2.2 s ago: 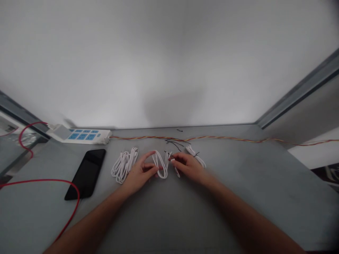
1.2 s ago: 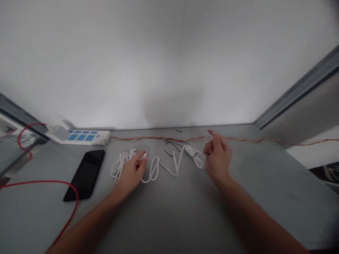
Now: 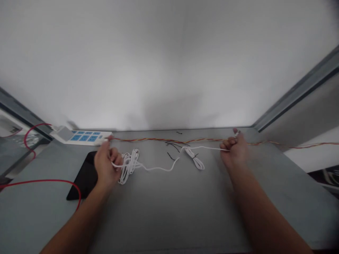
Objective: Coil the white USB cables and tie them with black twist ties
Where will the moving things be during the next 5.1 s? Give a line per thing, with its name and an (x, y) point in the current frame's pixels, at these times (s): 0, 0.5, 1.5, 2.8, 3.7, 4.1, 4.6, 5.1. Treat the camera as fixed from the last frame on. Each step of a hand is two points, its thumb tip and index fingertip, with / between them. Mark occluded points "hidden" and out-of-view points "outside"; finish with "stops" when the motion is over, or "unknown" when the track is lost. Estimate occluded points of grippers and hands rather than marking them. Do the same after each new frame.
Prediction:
white USB cable: (167, 169) (164, 180) (167, 176) (169, 173) (164, 167) stops
left hand: (109, 141)/(112, 138) (156, 170)/(153, 169) (157, 177)/(154, 175) (159, 175)/(151, 175) (160, 168)/(157, 171) (164, 173)/(159, 173) stops
right hand: (240, 130)/(232, 132) (175, 161)/(184, 163) (175, 173)/(175, 171) (177, 166)/(179, 165) (173, 159)/(173, 161) (168, 164)/(172, 181) (168, 163)/(164, 166) (165, 165)/(162, 163)

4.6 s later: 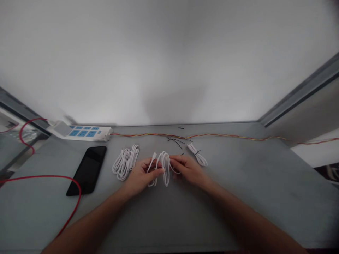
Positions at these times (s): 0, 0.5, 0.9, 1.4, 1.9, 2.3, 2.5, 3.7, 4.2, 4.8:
white USB cable: (165, 167) (163, 165) (163, 165) (162, 164) (162, 164) (160, 161) (159, 161) (166, 149) (166, 156) (164, 172)
left hand: (164, 170)/(160, 168) (164, 167)/(160, 167) (163, 166)/(157, 166) (160, 164)/(154, 166) (162, 165)/(155, 167) (156, 159)/(148, 162) (154, 156)/(144, 160) (134, 147)/(125, 155) (147, 151)/(143, 151) (149, 154)/(150, 151)
right hand: (169, 159)/(165, 162) (166, 161)/(162, 159) (166, 162)/(164, 158) (171, 158)/(169, 154) (169, 170)/(165, 152) (179, 163)/(172, 160) (179, 167)/(176, 168) (224, 137)/(231, 136) (204, 131)/(199, 135) (184, 146)/(183, 152)

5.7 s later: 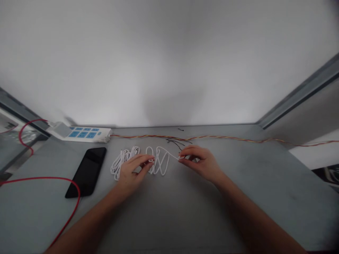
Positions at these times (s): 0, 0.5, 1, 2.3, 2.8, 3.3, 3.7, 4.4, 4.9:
left hand: (151, 163)/(154, 159) (154, 165)/(156, 163) (155, 166)/(158, 164) (155, 167)/(157, 164) (155, 167)/(158, 164) (155, 167)/(157, 164) (155, 167)/(156, 164) (154, 163)/(151, 158) (152, 170)/(147, 165)
right hand: (180, 160)/(178, 158) (179, 159)/(177, 158) (178, 157)/(177, 154) (178, 157)/(174, 153) (177, 157)/(173, 154) (177, 157)/(173, 154) (177, 157)/(173, 155) (178, 154)/(178, 157) (168, 169)/(177, 159)

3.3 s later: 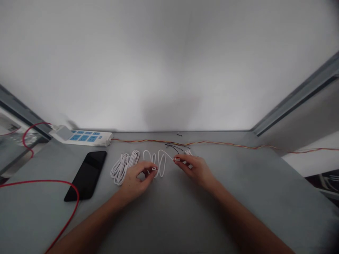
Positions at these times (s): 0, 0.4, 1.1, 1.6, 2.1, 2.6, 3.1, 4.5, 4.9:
white USB cable: (159, 162) (159, 161) (160, 164) (161, 168) (160, 166) (160, 163) (161, 164) (159, 155) (159, 156)
left hand: (155, 171)/(157, 168) (154, 171)/(156, 167) (154, 167)/(150, 162) (152, 174)/(147, 169) (156, 175)/(151, 170) (157, 170)/(149, 167) (163, 173)/(150, 168) (156, 162)/(156, 160) (159, 164)/(155, 159)
right hand: (176, 162)/(172, 159) (175, 162)/(172, 159) (177, 158)/(177, 161) (167, 174)/(175, 164) (162, 179)/(167, 170) (166, 173)/(172, 167) (163, 171)/(171, 167) (168, 168)/(179, 164) (166, 166)/(179, 162)

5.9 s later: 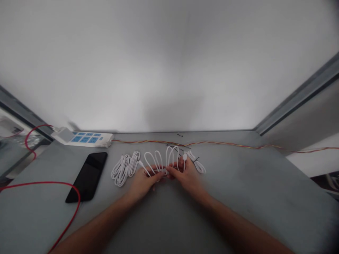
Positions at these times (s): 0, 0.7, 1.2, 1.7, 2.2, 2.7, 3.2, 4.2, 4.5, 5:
white USB cable: (163, 160) (162, 159) (162, 159) (162, 159) (162, 158) (162, 159) (162, 159) (161, 171) (161, 178) (164, 176)
left hand: (166, 172)/(166, 169) (162, 169)/(158, 169) (162, 169)/(158, 170) (162, 169)/(158, 169) (162, 169)/(158, 169) (161, 169)/(157, 168) (161, 170)/(157, 169) (161, 170)/(162, 164) (161, 173)/(165, 180) (162, 178)/(164, 165)
right hand: (167, 167)/(178, 164) (169, 165)/(181, 163) (169, 166)/(180, 162) (170, 163)/(180, 162) (169, 165)/(181, 164) (170, 166)/(181, 165) (169, 166)/(181, 165) (168, 166)/(163, 176) (163, 174)/(167, 186) (160, 183)/(160, 183)

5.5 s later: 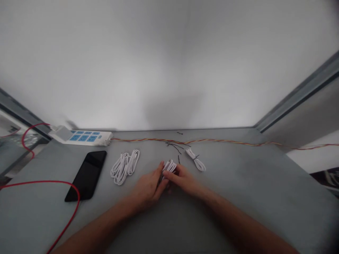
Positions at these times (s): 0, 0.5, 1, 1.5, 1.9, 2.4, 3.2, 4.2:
white USB cable: (167, 170) (164, 169) (168, 171) (168, 173) (169, 170) (157, 160) (166, 166) (166, 167)
black twist tie: (179, 160) (179, 160) (179, 160) (179, 160) (179, 160) (179, 158) hidden (161, 164)
left hand: (166, 181)/(166, 162) (162, 175)/(165, 162) (165, 181)/(163, 164) (167, 179)/(171, 170) (166, 176)/(173, 172) (156, 164)/(156, 173) (164, 170)/(168, 163) (165, 171)/(168, 177)
right hand: (163, 173)/(163, 175) (162, 174)/(163, 170) (162, 172)/(165, 173) (165, 168)/(169, 170) (165, 169)/(167, 167) (179, 160)/(180, 158) (172, 164)/(170, 161) (166, 172)/(165, 182)

